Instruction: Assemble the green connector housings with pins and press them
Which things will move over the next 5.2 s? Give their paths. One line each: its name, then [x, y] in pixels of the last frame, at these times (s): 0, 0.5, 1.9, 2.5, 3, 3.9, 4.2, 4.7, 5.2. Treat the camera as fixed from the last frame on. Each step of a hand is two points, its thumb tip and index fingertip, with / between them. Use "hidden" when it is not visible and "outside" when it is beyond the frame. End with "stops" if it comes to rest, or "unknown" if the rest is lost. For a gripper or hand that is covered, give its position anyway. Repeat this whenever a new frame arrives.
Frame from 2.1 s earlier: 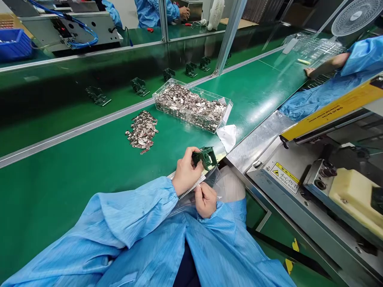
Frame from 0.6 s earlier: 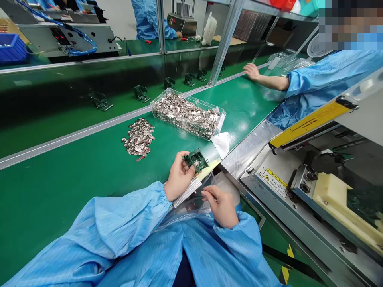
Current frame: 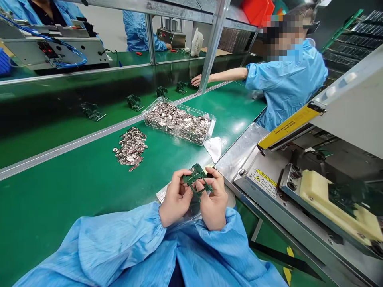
green connector housing: [197, 179] [222, 200] outside [369, 205] [379, 206] [370, 200] hidden hidden hidden
green connector housing: [343, 198] [343, 198] [337, 186] [237, 185] [230, 188] [242, 196] [239, 195] [232, 192] [89, 109]
left hand: [195, 184]/[192, 174] [208, 200]/[207, 186] outside [258, 203]/[249, 174] [242, 201]/[238, 174] [241, 219]/[249, 194] unknown
right hand: [199, 182]/[198, 183] [216, 205]/[224, 181] outside [361, 211]/[360, 194] [350, 223]/[353, 213] unknown

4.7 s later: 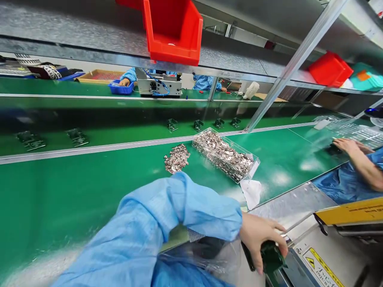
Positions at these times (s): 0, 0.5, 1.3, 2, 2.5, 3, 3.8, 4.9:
green connector housing: [267, 257] [164, 125] [145, 107] [148, 109] [148, 111] [149, 126] [159, 127] [159, 127]
green connector housing: [77, 137] [77, 137] [77, 137] [77, 137] [77, 137] [77, 137] [77, 137] [200, 210]
left hand: [257, 269]/[279, 257] [163, 134]/[162, 129] [143, 128]/[138, 122] [155, 120]/[150, 113] [152, 118]/[151, 113] [144, 124]/[150, 124] [107, 142]/[79, 123] [212, 225]/[203, 197]

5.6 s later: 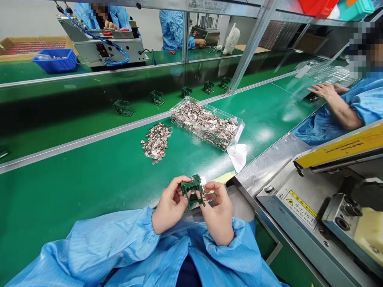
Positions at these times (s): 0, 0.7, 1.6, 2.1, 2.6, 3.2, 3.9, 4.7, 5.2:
green connector housing: hidden hidden outside outside outside outside outside [273, 218] [276, 216]
green connector housing: [193, 191] [195, 197] [201, 178] [200, 181] [204, 185] [210, 194] hidden outside hidden
left hand: [191, 193]/[191, 182] [193, 198]/[192, 186] [204, 181]/[196, 170] [203, 184]/[197, 173] [203, 189]/[200, 178] [210, 200]/[209, 184] outside [280, 231]/[289, 211] [278, 220]/[291, 207]
right hand: [198, 192]/[204, 188] [201, 196]/[208, 198] [217, 204]/[211, 201] [213, 194]/[210, 192] [204, 188]/[202, 189] [219, 208]/[229, 184] unknown

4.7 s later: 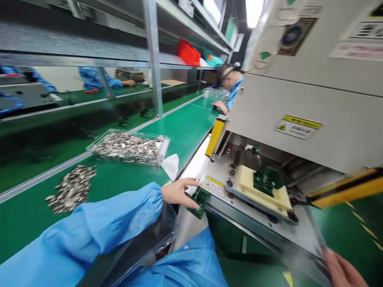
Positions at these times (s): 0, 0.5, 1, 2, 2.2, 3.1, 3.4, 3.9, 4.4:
green connector housing: [199, 201] [191, 199] outside outside stops
green connector housing: hidden hidden outside outside outside [101, 218] [102, 221] [103, 223] [100, 226]
left hand: [197, 209]/[204, 189] [186, 201]/[192, 186] outside outside unknown

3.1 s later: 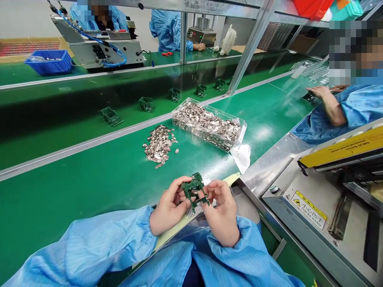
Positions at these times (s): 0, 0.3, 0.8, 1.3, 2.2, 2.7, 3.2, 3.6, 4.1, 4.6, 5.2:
green connector housing: [195, 190] [195, 192] [195, 195] [194, 196] [199, 181] [199, 170] [215, 180] [215, 181] [213, 180] [212, 185] [218, 194]
ribbed sheet of metal pins: [195, 208] [195, 208] [195, 208] [195, 208] [202, 200] [200, 200] [200, 204] [199, 204] [197, 204] [196, 185] [196, 185]
left hand: [193, 199]/[192, 180] [190, 197]/[191, 183] [192, 198]/[192, 185] [193, 196]/[192, 186] [200, 183]/[194, 174] [202, 175]/[192, 164] [217, 183]/[211, 173] [216, 184]/[210, 173] [215, 185]/[210, 173] [214, 189]/[210, 177] [211, 198]/[213, 185]
right hand: [202, 193]/[207, 187] [200, 196]/[206, 192] [202, 197]/[207, 194] [197, 196]/[207, 197] [220, 199]/[215, 205] [218, 214]/[209, 209] [213, 212]/[209, 219] [213, 212]/[209, 221] [212, 214]/[210, 222] [229, 208]/[224, 205] [218, 195]/[217, 198]

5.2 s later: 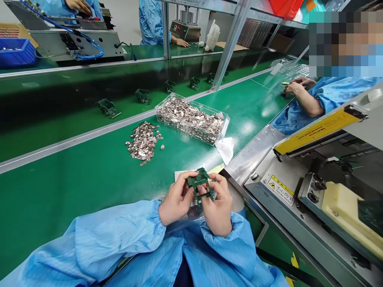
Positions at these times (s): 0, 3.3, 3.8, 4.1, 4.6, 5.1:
green connector housing: [371, 217] [82, 115] [91, 113] stops
green connector housing: hidden outside outside outside [163, 188] [175, 195]
left hand: [195, 188]/[197, 175] [78, 120]/[51, 112] [3, 152]/outside [5, 149]/outside [166, 200]/[160, 181] [177, 203]/[175, 185]
right hand: [201, 185]/[200, 187] [161, 144]/[161, 145] [188, 150]/[184, 152] unknown

